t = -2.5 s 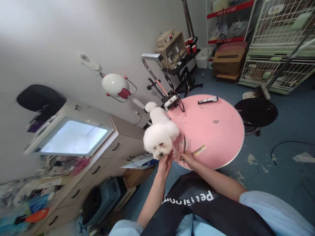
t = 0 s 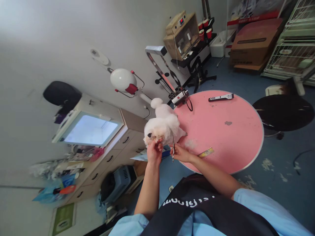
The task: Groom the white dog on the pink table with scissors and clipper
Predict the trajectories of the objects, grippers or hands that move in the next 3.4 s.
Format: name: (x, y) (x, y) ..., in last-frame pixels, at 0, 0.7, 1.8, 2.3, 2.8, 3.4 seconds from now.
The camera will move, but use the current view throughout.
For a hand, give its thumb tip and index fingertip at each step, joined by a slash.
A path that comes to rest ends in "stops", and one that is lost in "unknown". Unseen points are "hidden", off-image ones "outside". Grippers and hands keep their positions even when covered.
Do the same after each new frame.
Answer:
metal grooming scissors: (174, 147) (173, 145) (165, 150) hidden hidden (167, 148)
right hand: (171, 158)/(170, 149) (170, 156)/(170, 148) (160, 160)/(163, 154) unknown

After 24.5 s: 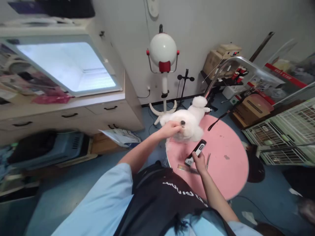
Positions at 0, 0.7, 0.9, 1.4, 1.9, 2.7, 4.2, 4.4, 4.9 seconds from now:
black and white electric clipper: (196, 153) (182, 150) (189, 153) (182, 147) (180, 150) (183, 148) (186, 148) (179, 148) (178, 146)
fluffy white dog: (186, 123) (182, 120) (183, 119) (180, 119) (181, 121) hidden (182, 119) stops
left hand: (180, 130)/(179, 134) (193, 133)/(193, 136) (195, 135)/(195, 138) (192, 136)/(192, 140) (194, 140)/(193, 142) unknown
right hand: (192, 151)/(194, 153) (179, 148)/(185, 142) (179, 149)/(188, 143) (177, 148)/(184, 142) (176, 148)/(183, 143) (177, 144)/(185, 141) (179, 147)/(186, 141) (176, 146)/(181, 141) (175, 145)/(180, 140)

